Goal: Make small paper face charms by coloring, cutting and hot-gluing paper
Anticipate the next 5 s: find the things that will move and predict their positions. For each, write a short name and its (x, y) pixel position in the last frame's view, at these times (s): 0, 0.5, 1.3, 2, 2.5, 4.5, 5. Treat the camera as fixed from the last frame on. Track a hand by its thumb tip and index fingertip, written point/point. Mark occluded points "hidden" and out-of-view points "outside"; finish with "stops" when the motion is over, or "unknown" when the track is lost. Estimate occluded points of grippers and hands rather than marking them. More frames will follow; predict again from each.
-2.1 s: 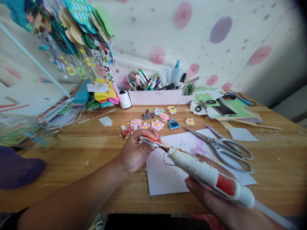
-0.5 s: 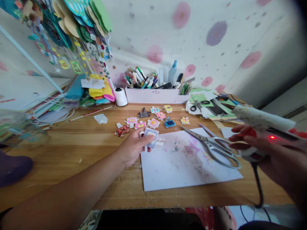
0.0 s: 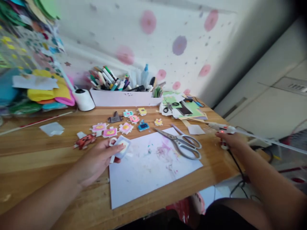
white hot glue gun: (224, 130) (226, 136) (194, 127) stops
lavender paper face charm: (122, 146) (117, 144) (104, 137) (118, 141) (119, 147) (121, 146) (120, 148)
left hand: (126, 145)/(124, 146) (122, 140)/(119, 142) (109, 131)/(108, 133) (122, 143)/(126, 141) (124, 148)/(125, 149) (122, 140)/(121, 144) (124, 142)/(121, 146)
right hand: (217, 130)/(218, 134) (227, 142)/(233, 144) (126, 153)/(120, 152) (129, 138)/(131, 138) (129, 142)/(131, 145) unknown

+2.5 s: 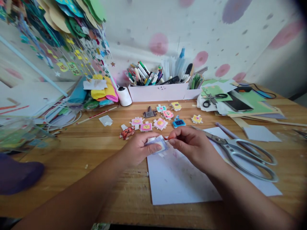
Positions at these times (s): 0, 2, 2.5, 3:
left hand: (162, 146)/(162, 146) (160, 137)/(159, 140) (163, 140)/(160, 143) (166, 141)/(162, 144)

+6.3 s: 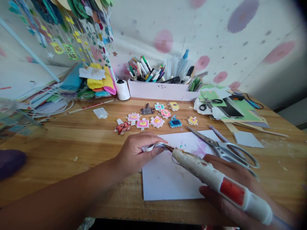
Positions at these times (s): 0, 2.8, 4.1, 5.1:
lavender paper face charm: (157, 146) (155, 148) (243, 167) (194, 161)
left hand: (164, 149)/(169, 146) (162, 140)/(161, 141) (194, 166)/(166, 159) (170, 171)/(153, 175)

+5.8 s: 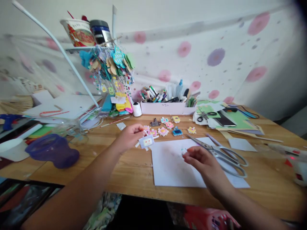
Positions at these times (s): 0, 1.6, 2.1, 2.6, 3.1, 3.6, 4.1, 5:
lavender paper face charm: (146, 141) (123, 126) (128, 126) (135, 127) (165, 162) (160, 154) stops
left hand: (147, 132)/(145, 134) (120, 122)/(121, 123) (126, 121)/(126, 122) (134, 122)/(132, 122) (164, 151)/(162, 151) (158, 140)/(158, 140) (157, 134)/(148, 139) (156, 136)/(156, 136)

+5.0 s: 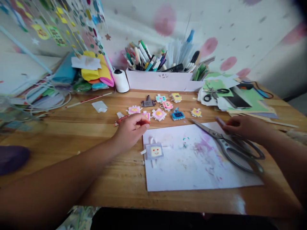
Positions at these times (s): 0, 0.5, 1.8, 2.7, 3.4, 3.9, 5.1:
light purple marker: (226, 127) (206, 132) (180, 140) (196, 160) (209, 179) (200, 182) (198, 181)
purple marker cap: hidden hidden (153, 140) (159, 152) (150, 165) stops
left hand: (149, 124)/(149, 125) (156, 136)/(157, 127) (161, 144)/(158, 145) (165, 156)/(154, 152) (153, 168)/(153, 170) stops
right hand: (223, 126)/(228, 129) (204, 136)/(202, 133) (196, 149)/(195, 135) (180, 161)/(178, 153) (178, 173)/(183, 171) (175, 177)/(176, 174) (173, 176)/(176, 175)

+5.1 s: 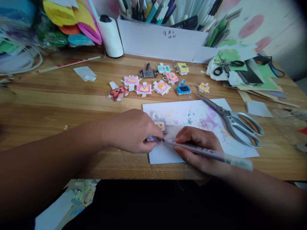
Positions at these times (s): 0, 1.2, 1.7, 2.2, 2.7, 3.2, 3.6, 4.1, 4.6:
light purple marker: (207, 153) (208, 151) (208, 154) (209, 155) (211, 147) (221, 144) (200, 152) (199, 156) (202, 155)
purple marker cap: (151, 139) (151, 138) (151, 138) (151, 138) (151, 138) (146, 132) (147, 134) stops
left hand: (154, 142)/(155, 146) (154, 142)/(154, 145) (153, 142)/(155, 145) (153, 141)/(155, 145) (153, 141)/(156, 145) (150, 137)/(155, 145) stops
right hand: (177, 149)/(180, 148) (178, 149)/(181, 149) (177, 149)/(179, 150) (178, 147)/(180, 150) (178, 146)/(181, 149) (182, 137)/(189, 141) (168, 147)/(176, 148) (167, 149)/(174, 152) (168, 148)/(174, 152)

